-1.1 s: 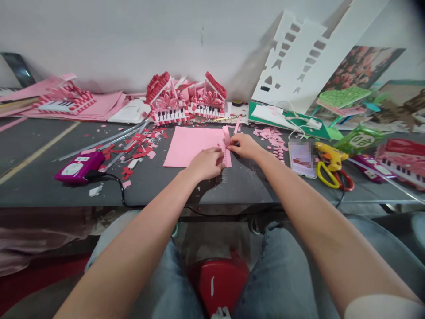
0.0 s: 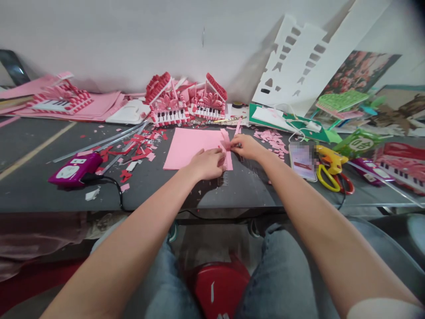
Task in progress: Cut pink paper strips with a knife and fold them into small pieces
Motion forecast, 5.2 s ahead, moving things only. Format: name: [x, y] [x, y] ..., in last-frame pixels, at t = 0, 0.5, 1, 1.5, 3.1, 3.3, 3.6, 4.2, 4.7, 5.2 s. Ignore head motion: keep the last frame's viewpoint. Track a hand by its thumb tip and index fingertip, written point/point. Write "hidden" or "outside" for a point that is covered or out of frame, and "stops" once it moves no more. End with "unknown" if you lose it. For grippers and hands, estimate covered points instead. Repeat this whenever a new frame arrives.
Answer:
left hand: [224, 167]/[225, 159] [217, 149]/[222, 146] [220, 142]/[220, 141] [237, 143]/[233, 136] [221, 140]/[222, 140] [220, 139]/[222, 139] [220, 139]/[224, 135] stops
right hand: [232, 149]/[229, 152] [235, 141]/[227, 142] [226, 138]/[223, 132] [237, 143]/[233, 137] [225, 134]/[226, 135] [225, 134]/[226, 136] [225, 133]/[226, 137] [226, 134]/[225, 129] [226, 132]/[226, 136] [226, 132]/[226, 134]

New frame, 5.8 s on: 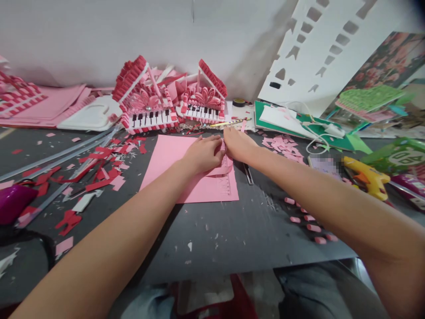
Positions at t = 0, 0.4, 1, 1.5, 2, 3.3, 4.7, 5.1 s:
pink paper strip: [227, 163] [228, 159] [228, 163] [229, 160] [228, 159] [226, 163] [243, 153] [256, 218]
right hand: [230, 142]/[224, 136] [227, 142]/[228, 145] [228, 144]/[225, 138] [229, 145]/[227, 142] [230, 145]/[228, 143] [228, 159]/[233, 162] [237, 167]/[252, 168] [247, 222]/[261, 222]

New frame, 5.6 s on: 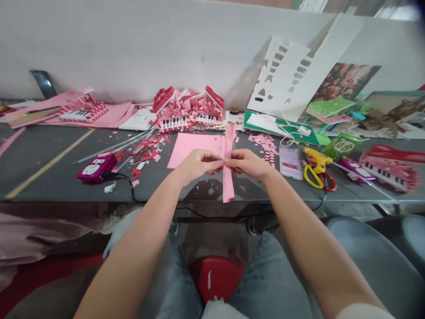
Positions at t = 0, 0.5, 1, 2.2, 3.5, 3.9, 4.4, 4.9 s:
pink paper strip: [228, 164] [229, 165] [217, 177] [217, 179] [213, 188] [210, 193] [216, 193] [219, 193]
left hand: [226, 165]/[223, 165] [213, 173]/[212, 173] [223, 156]/[219, 157] [228, 155]/[223, 159] [219, 160]/[220, 160] [221, 168]/[223, 170] [223, 169]/[225, 173] [220, 164]/[223, 167]
right hand: [222, 162]/[227, 168] [224, 162]/[232, 167] [212, 177]/[219, 181] [220, 152]/[222, 155] [224, 164]/[216, 164] [226, 166]/[224, 170] [228, 169]/[227, 171] [226, 169]/[222, 173]

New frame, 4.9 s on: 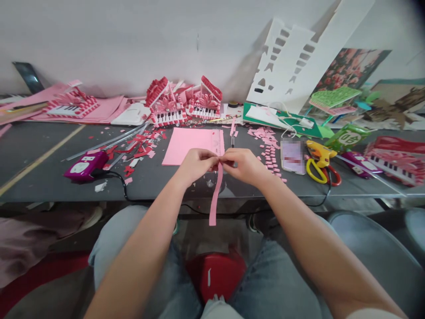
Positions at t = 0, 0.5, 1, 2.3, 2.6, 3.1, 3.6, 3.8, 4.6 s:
pink paper strip: [216, 191] [214, 193] [220, 188] [244, 181] [239, 183] [239, 183] [242, 185] [241, 185] [238, 183]
left hand: [218, 160]/[220, 162] [220, 166]/[222, 169] [230, 158]/[225, 162] [227, 160]/[223, 167] [222, 151]/[220, 159] [224, 160]/[219, 164] [223, 161]/[217, 164] [224, 161]/[219, 165] [225, 158]/[219, 164]
right hand: [224, 164]/[220, 168] [225, 164]/[224, 168] [227, 159]/[224, 163] [223, 162]/[224, 164] [223, 155]/[220, 157] [217, 162]/[218, 164] [216, 162]/[217, 164] [215, 162]/[218, 165] [215, 160]/[224, 164]

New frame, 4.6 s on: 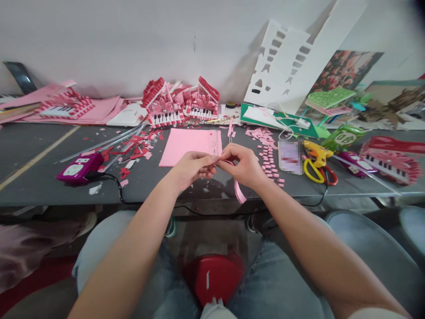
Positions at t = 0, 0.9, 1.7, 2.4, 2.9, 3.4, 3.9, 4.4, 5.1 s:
pink paper strip: [236, 184] [243, 181] [245, 181] [219, 163] [219, 162] [217, 163] [216, 167] [217, 166] [212, 166]
left hand: [223, 159]/[217, 165] [222, 163]/[217, 167] [222, 168]/[216, 171] [222, 165]/[217, 169] [219, 163]/[216, 167] [217, 166]/[214, 170] [222, 172]/[214, 177] stops
right hand: [212, 161]/[222, 165] [214, 162]/[215, 164] [212, 166]/[218, 167] [212, 165]/[220, 167] [212, 163]/[221, 165] [212, 167]/[222, 169] [214, 171]/[215, 174] [213, 169]/[219, 172] [212, 171]/[212, 173]

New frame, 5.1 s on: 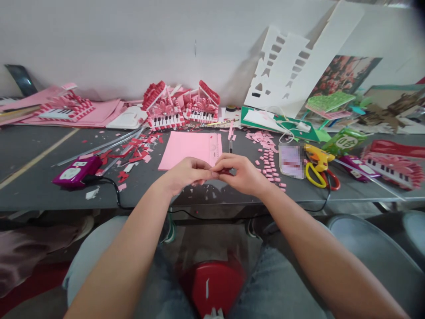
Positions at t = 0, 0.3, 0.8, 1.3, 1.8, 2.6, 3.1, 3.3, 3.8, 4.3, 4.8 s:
pink paper strip: [212, 170] [213, 172] [214, 167] [214, 169] [215, 172] [220, 168] [217, 169] [216, 168] stops
left hand: [220, 177]/[211, 179] [220, 176]/[212, 180] [221, 173]/[212, 178] [217, 165]/[211, 176] [219, 174]/[209, 181] [223, 171]/[212, 180] [222, 170]/[212, 180] stops
right hand: [212, 175]/[212, 178] [212, 175]/[216, 177] [213, 173]/[213, 173] [209, 171]/[224, 172] [210, 176]/[216, 177] [207, 175]/[225, 171] [211, 177]/[223, 174] [211, 172]/[224, 172] [212, 171]/[217, 174] [218, 170]/[217, 175] [217, 164]/[221, 171]

